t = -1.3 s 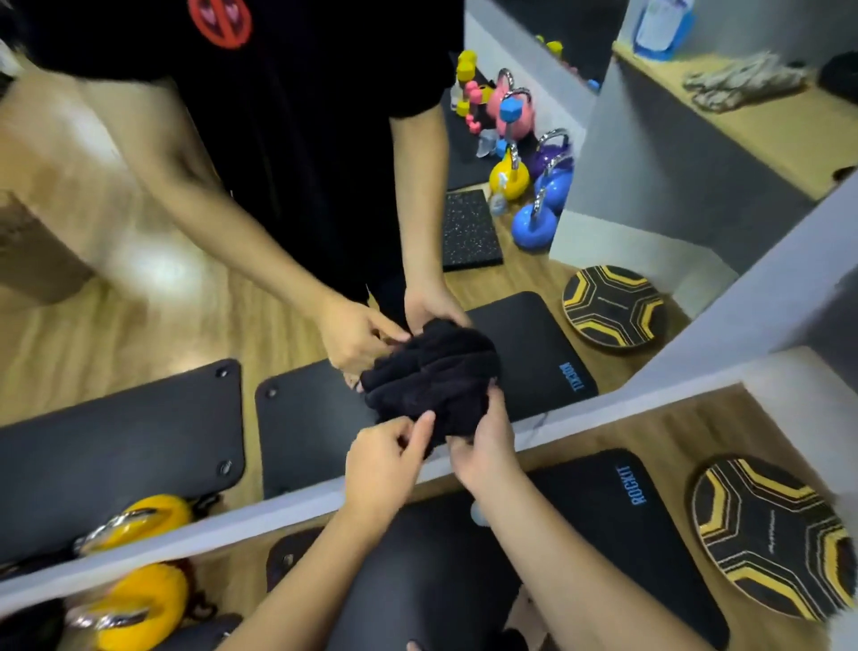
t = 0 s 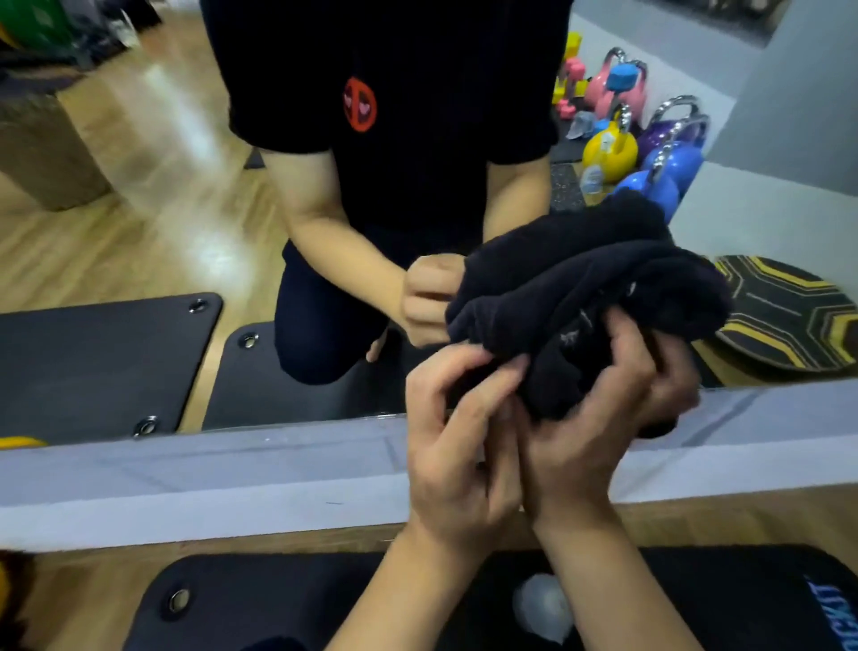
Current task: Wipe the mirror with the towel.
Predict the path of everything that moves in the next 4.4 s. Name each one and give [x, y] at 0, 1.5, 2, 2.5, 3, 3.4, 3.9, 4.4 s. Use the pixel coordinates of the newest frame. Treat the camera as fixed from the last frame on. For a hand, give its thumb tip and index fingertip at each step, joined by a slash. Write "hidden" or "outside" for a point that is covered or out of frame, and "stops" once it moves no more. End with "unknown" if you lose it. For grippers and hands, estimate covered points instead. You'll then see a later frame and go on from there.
black towel: [590, 315] [402, 365] [252, 370] [163, 381] [39, 401] outside outside outside
left hand: [495, 390]/[509, 356] [301, 429]/[289, 384] [180, 448]/[158, 403] [115, 461]/[62, 423] [10, 495]/outside outside outside outside
right hand: [514, 354]/[608, 311] [328, 421]/[312, 371] [190, 432]/[135, 369] [109, 446]/[24, 392] outside outside outside outside

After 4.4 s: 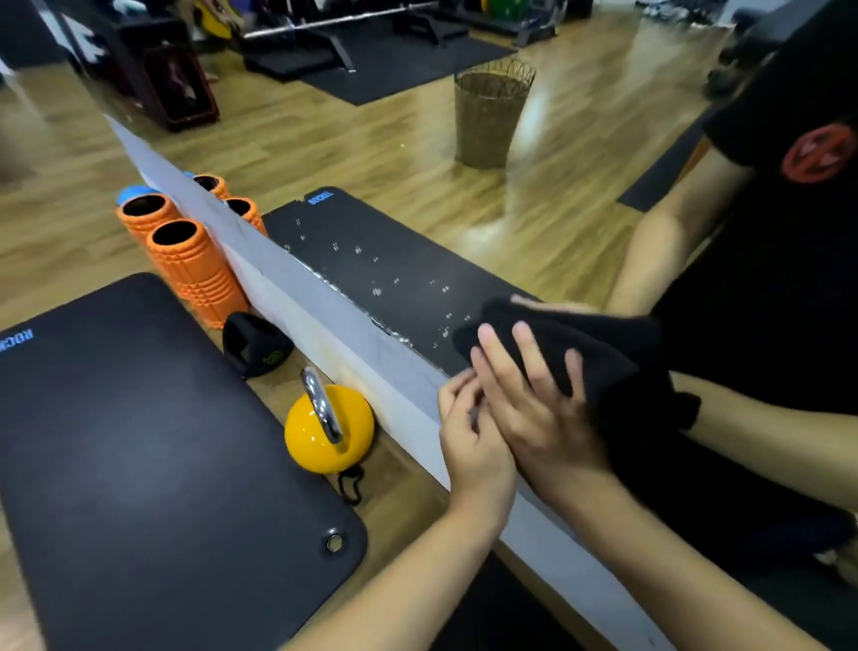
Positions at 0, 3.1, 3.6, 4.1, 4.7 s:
black towel: [570, 369] [408, 315] [406, 199] [368, 160] [385, 290]
left hand: [482, 389]/[496, 367] [365, 330]/[377, 315] [353, 225]/[348, 178] [319, 182]/[314, 149] [330, 306]/[347, 284]
right hand: [496, 378]/[491, 333] [365, 325]/[347, 292] [354, 202]/[343, 152] [315, 168]/[311, 103] [350, 294]/[348, 268]

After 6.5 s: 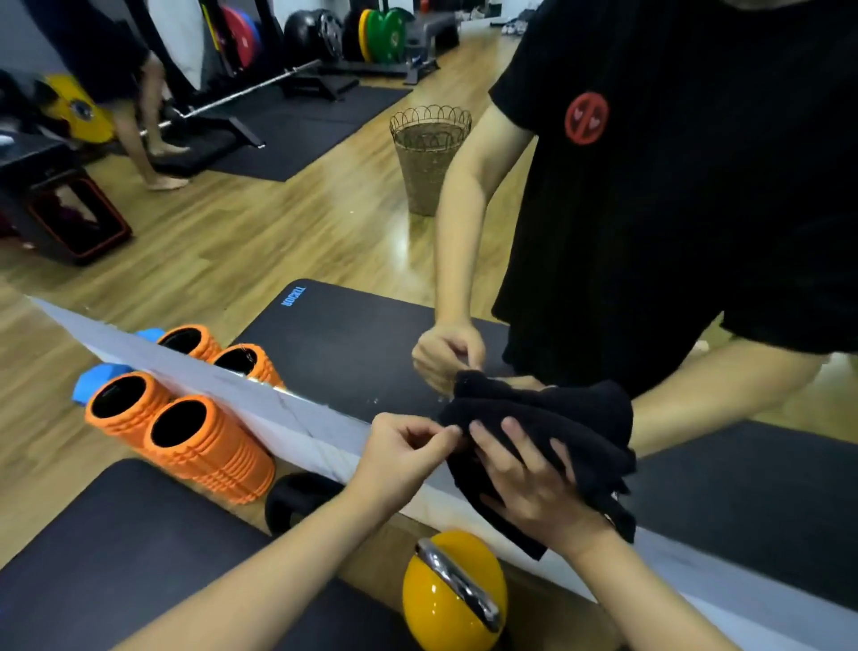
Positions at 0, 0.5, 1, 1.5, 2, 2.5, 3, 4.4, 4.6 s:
black towel: [536, 450] [535, 449] [483, 446] [541, 437] [365, 378] [476, 403] [518, 421] [414, 377] [306, 338]
left hand: [461, 424]/[460, 448] [458, 409]/[459, 459] [451, 534]/[484, 473] [521, 479]/[578, 451] [340, 398]/[380, 381] [457, 428]/[501, 416] [489, 453]/[541, 444] [371, 389]/[422, 382] [268, 341]/[294, 329]
right hand: [485, 466]/[479, 421] [485, 478]/[480, 433] [478, 448]/[563, 456] [593, 474]/[614, 494] [387, 402]/[413, 427] [518, 435]/[531, 458] [552, 455]/[559, 479] [463, 436]/[473, 433] [331, 386]/[358, 392]

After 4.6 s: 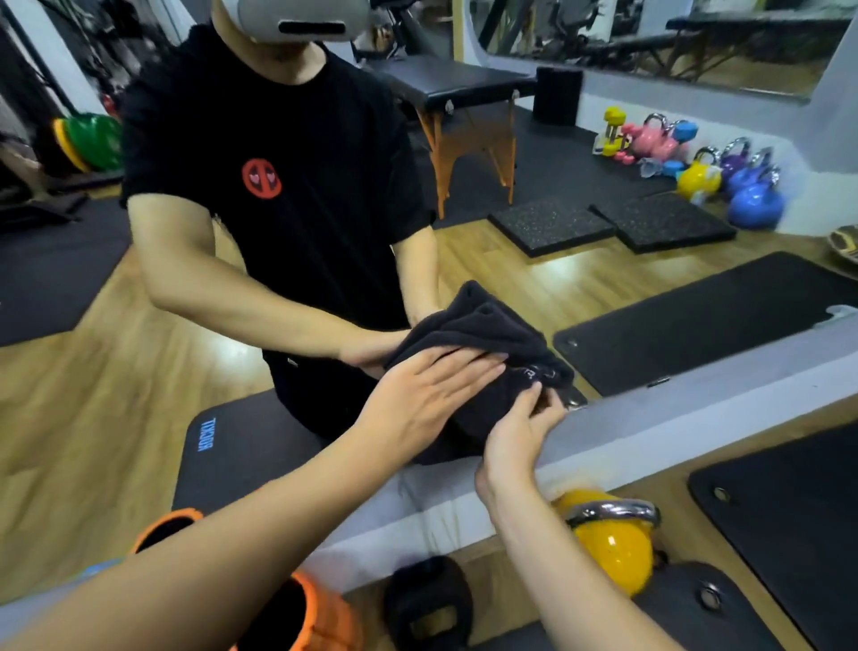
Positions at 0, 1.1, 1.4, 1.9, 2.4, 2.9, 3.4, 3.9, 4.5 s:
black towel: [480, 365] [556, 342] [434, 391] [289, 438] [494, 378] [303, 436] [3, 549] [224, 493] [252, 505]
left hand: [452, 389]/[492, 352] [551, 365]/[590, 327] [405, 417]/[444, 380] [256, 459]/[291, 424] [464, 418]/[502, 380] [271, 471]/[305, 431] outside [211, 544]/[234, 486] [207, 573]/[248, 527]
right hand: [535, 385]/[541, 383] [620, 349]/[620, 351] [464, 400]/[499, 388] [301, 460]/[351, 428] [517, 386]/[551, 373] [305, 453]/[355, 433] outside/[10, 541] [217, 539]/[274, 483] [278, 504]/[278, 500]

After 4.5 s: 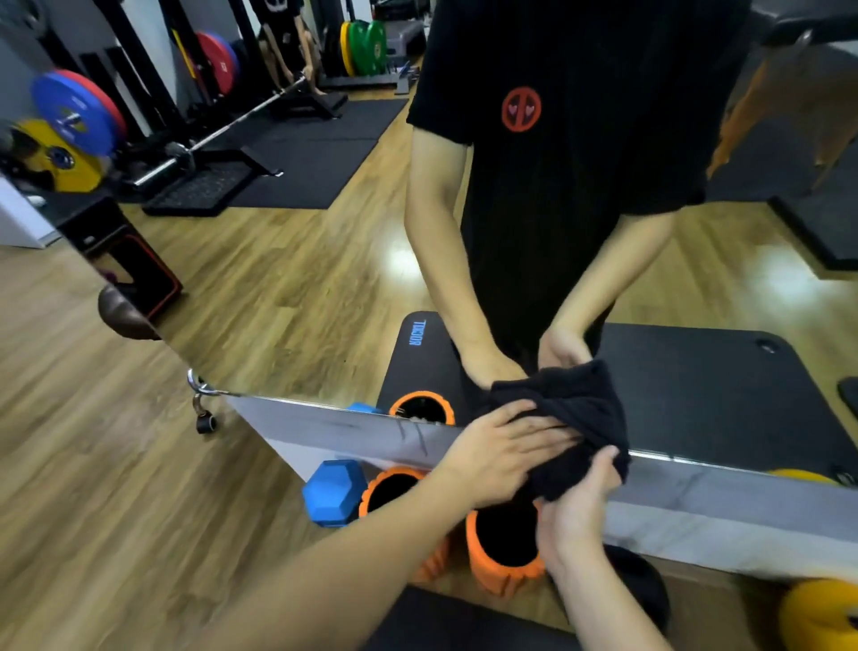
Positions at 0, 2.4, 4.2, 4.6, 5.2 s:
black towel: [563, 430] [256, 349] hidden hidden hidden
left hand: [509, 469]/[538, 444] [269, 437]/[268, 404] unknown
right hand: [613, 444]/[590, 436] [203, 398]/[184, 379] unknown

